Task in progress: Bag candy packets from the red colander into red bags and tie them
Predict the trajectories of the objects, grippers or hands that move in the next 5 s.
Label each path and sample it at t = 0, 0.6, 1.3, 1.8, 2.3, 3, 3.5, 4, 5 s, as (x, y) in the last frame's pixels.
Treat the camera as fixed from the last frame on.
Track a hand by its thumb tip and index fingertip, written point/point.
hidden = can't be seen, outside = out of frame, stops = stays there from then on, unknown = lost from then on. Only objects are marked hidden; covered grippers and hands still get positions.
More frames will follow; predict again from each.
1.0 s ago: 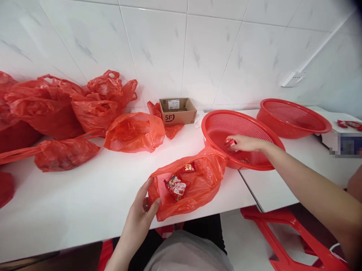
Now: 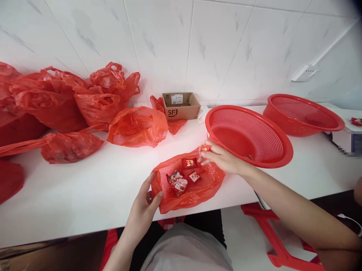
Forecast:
red plastic bag: (188, 183) (190, 183) (190, 185) (191, 180) (189, 180) (187, 180) (186, 185) (187, 185) (173, 182)
red colander: (249, 136) (249, 136) (249, 136) (249, 136) (249, 136) (249, 136) (247, 146) (248, 119) (264, 131)
small red and gold candy: (206, 148) (200, 160) hidden hidden (185, 172) hidden hidden hidden hidden
small black, white and red candy: (249, 157) (249, 157) (249, 157) (242, 144) (235, 132) (188, 170) (188, 170) (188, 170) hidden
left hand: (161, 191)/(154, 173) (167, 191)/(158, 170) (168, 192)/(158, 171) (167, 193)/(157, 173) (168, 192)/(156, 172) (166, 193)/(155, 173) (170, 192)/(157, 172) (162, 199)/(155, 180) (111, 171)/(113, 180)
right hand: (201, 154)/(202, 156) (195, 165)/(194, 166) (205, 166)/(192, 157) (243, 162)/(238, 155) (234, 137)/(231, 129) (226, 145)/(221, 139) (224, 184)/(215, 168) (235, 138)/(234, 124) (241, 115)/(237, 120)

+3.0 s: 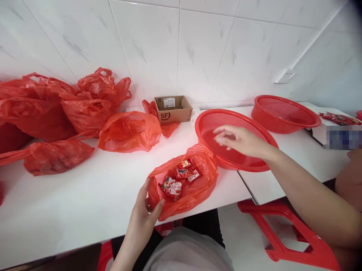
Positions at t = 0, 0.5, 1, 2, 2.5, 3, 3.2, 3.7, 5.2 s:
red plastic bag: (182, 183) (181, 188) (182, 188) (166, 186) (124, 193) (188, 170) (181, 169) (145, 180) (157, 180)
red colander: (236, 140) (235, 146) (235, 121) stops
left hand: (162, 198)/(150, 178) (165, 196)/(152, 176) (157, 204)/(150, 185) (102, 179)/(105, 188) unknown
right hand: (217, 146)/(213, 140) (217, 184)/(208, 169) (226, 138)/(224, 126) (228, 118)/(224, 122) (215, 102)/(212, 109) (205, 102)/(205, 102) (215, 99)/(217, 99) (174, 118)/(177, 118) (165, 144)/(168, 149)

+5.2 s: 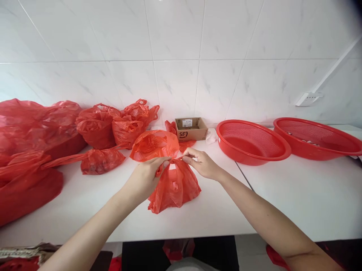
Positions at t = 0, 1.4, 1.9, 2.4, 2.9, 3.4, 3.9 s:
red plastic bag: (174, 187) (176, 179) (173, 180) (174, 179) (177, 182) outside (49, 205)
left hand: (165, 164)/(171, 163) (160, 170)/(162, 171) (148, 180)/(149, 187) (148, 179)/(148, 175) (176, 178)/(174, 177) outside (30, 203)/(40, 201)
right hand: (183, 157)/(185, 162) (195, 160)/(194, 163) (199, 159)/(199, 161) (198, 159)/(198, 161) (201, 160)/(201, 156) (201, 162)/(200, 159) (200, 162)/(200, 159)

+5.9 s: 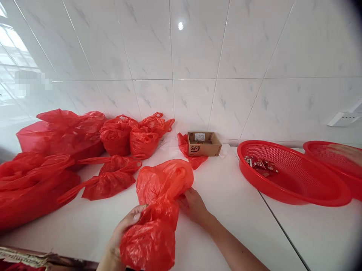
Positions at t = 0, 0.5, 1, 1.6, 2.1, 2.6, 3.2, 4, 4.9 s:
red plastic bag: (150, 237) (151, 237) (153, 236) (186, 222) (200, 211) (197, 199) (209, 208) (212, 242) (211, 250)
orange-red plastic bag: (165, 180) (165, 182) (171, 150) stops
red colander: (291, 173) (291, 173) (291, 173) (291, 173) (291, 173) (291, 173) (281, 171) (255, 188) (255, 188)
right hand: (179, 200)/(176, 196) (173, 175)/(172, 181) (170, 170)/(169, 168) (217, 228)/(212, 231) (217, 219)/(215, 213) (231, 214)/(218, 198) (266, 183)/(261, 172) (247, 187)/(245, 180) unknown

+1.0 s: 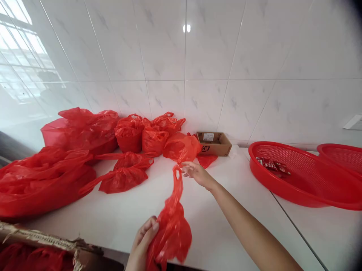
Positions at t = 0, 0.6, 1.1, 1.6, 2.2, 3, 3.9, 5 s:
red plastic bag: (171, 230) (202, 218) (216, 208) (212, 196) (224, 206) (232, 237) (231, 245) (224, 243)
red colander: (303, 175) (303, 175) (303, 175) (303, 175) (298, 172) (273, 187) stops
left hand: (166, 214)/(166, 220) (174, 213)/(169, 214) (188, 197)/(186, 195) (185, 179)/(184, 174) (191, 190)/(200, 181) (202, 200)/(211, 190) (194, 214)/(205, 188) (198, 209)/(205, 187)
right hand: (185, 167)/(183, 166) (232, 226)/(227, 229) (234, 216)/(231, 211) (246, 213)/(232, 197) (282, 183)/(277, 172) (261, 187)/(258, 180) unknown

